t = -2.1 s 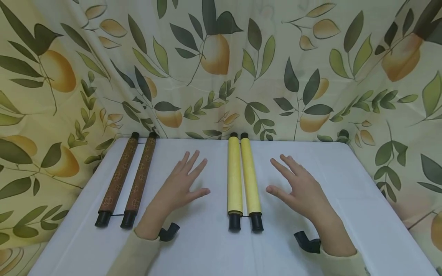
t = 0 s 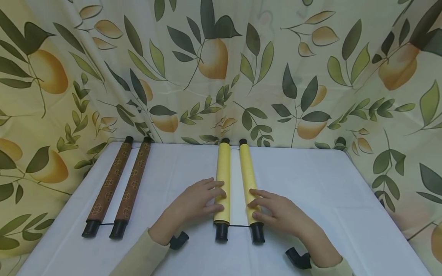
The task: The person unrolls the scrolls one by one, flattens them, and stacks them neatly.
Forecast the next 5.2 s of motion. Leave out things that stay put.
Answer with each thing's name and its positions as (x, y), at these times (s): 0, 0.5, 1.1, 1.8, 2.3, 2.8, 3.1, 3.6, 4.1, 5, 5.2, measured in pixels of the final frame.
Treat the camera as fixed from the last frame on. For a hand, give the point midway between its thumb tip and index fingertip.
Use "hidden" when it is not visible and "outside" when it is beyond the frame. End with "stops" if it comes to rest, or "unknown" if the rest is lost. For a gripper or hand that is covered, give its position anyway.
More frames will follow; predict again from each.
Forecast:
left hand: (233, 202) (233, 203) (235, 201) (232, 203) (233, 202) (230, 202) (229, 200) (225, 199) (223, 197) (217, 195) (217, 193)
right hand: (257, 212) (259, 212) (260, 211) (263, 207) (265, 207) (265, 207) (266, 206) (268, 205) (272, 205) (277, 206) (277, 205)

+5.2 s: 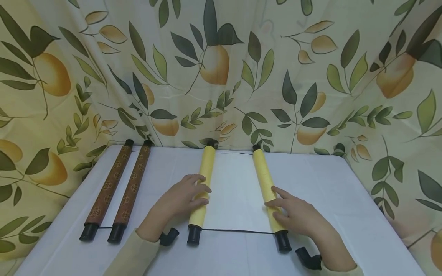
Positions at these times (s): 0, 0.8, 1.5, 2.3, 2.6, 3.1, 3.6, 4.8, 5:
left hand: (216, 197) (212, 194) (207, 193) (210, 198) (207, 197) (204, 198) (202, 198) (197, 198) (196, 197)
right hand: (277, 210) (280, 206) (284, 208) (286, 210) (289, 210) (292, 212) (293, 213) (297, 216) (298, 215)

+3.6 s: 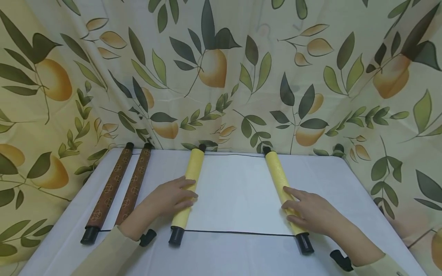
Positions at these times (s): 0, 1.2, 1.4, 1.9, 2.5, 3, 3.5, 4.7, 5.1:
left hand: (202, 199) (197, 200) (196, 198) (194, 198) (196, 200) (192, 201) (188, 200) (182, 197) (180, 200)
right hand: (292, 214) (296, 217) (297, 215) (300, 212) (300, 212) (301, 215) (303, 213) (309, 215) (312, 214)

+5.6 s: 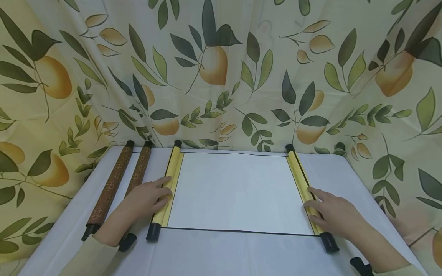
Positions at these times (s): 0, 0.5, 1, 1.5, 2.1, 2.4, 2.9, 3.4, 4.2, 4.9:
brown patterned scroll with black ends: (123, 187) (123, 187) (123, 187) (123, 187) (123, 187) (120, 188) (124, 187) (121, 188) (161, 180) (213, 179)
left hand: (178, 197) (175, 198) (175, 197) (151, 194) (118, 189) (116, 189) (127, 186) (124, 190) (164, 183) (219, 178)
right hand: (313, 213) (319, 212) (318, 212) (279, 204) (188, 189) (157, 183) (138, 186) (134, 189) (168, 180) (221, 181)

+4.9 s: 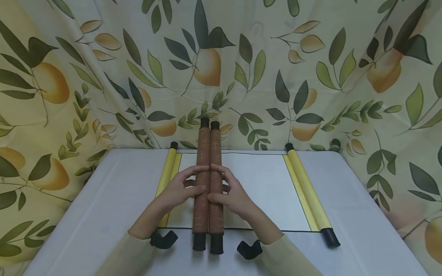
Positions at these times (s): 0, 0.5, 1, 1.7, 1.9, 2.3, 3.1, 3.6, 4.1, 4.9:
brown patterned scroll with black ends: (209, 179) (225, 178) (226, 179) (227, 178) stops
left hand: (215, 177) (230, 173) (229, 172) (228, 172) (228, 171) (228, 171) (226, 170) (226, 170) (224, 169) (221, 168)
right hand: (217, 180) (236, 176) (240, 174) (241, 173) (242, 173) (242, 173) (244, 174) stops

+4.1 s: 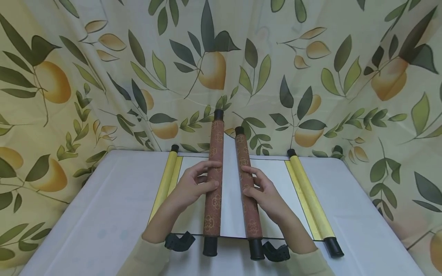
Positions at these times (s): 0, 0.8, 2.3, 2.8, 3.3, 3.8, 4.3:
left hand: (227, 174) (224, 173) (219, 169) (217, 168) (216, 167) stops

